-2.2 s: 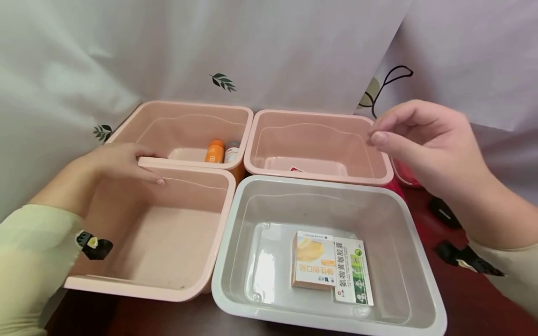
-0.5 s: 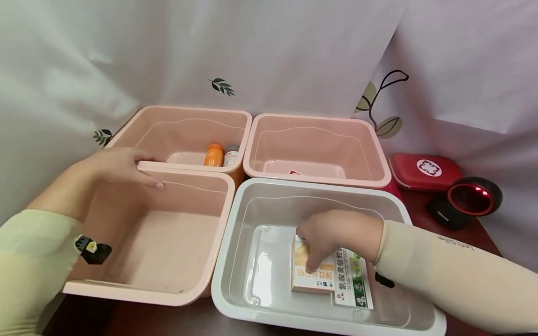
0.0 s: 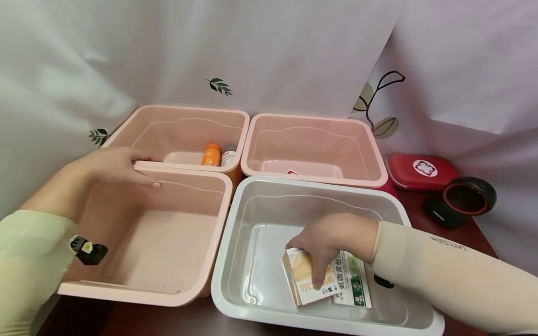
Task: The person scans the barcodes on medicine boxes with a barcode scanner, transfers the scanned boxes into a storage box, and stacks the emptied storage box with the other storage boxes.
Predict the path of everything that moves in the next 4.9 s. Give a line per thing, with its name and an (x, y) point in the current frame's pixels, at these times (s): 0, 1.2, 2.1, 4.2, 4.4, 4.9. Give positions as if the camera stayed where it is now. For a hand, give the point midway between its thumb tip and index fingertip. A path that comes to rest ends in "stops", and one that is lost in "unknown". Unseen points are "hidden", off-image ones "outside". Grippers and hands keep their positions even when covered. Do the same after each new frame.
orange and white bandage box: (311, 274) (313, 276) (335, 268) (450, 225) (450, 217) (440, 159)
right hand: (300, 278) (311, 274) (341, 265) (457, 225) (457, 218) (444, 165)

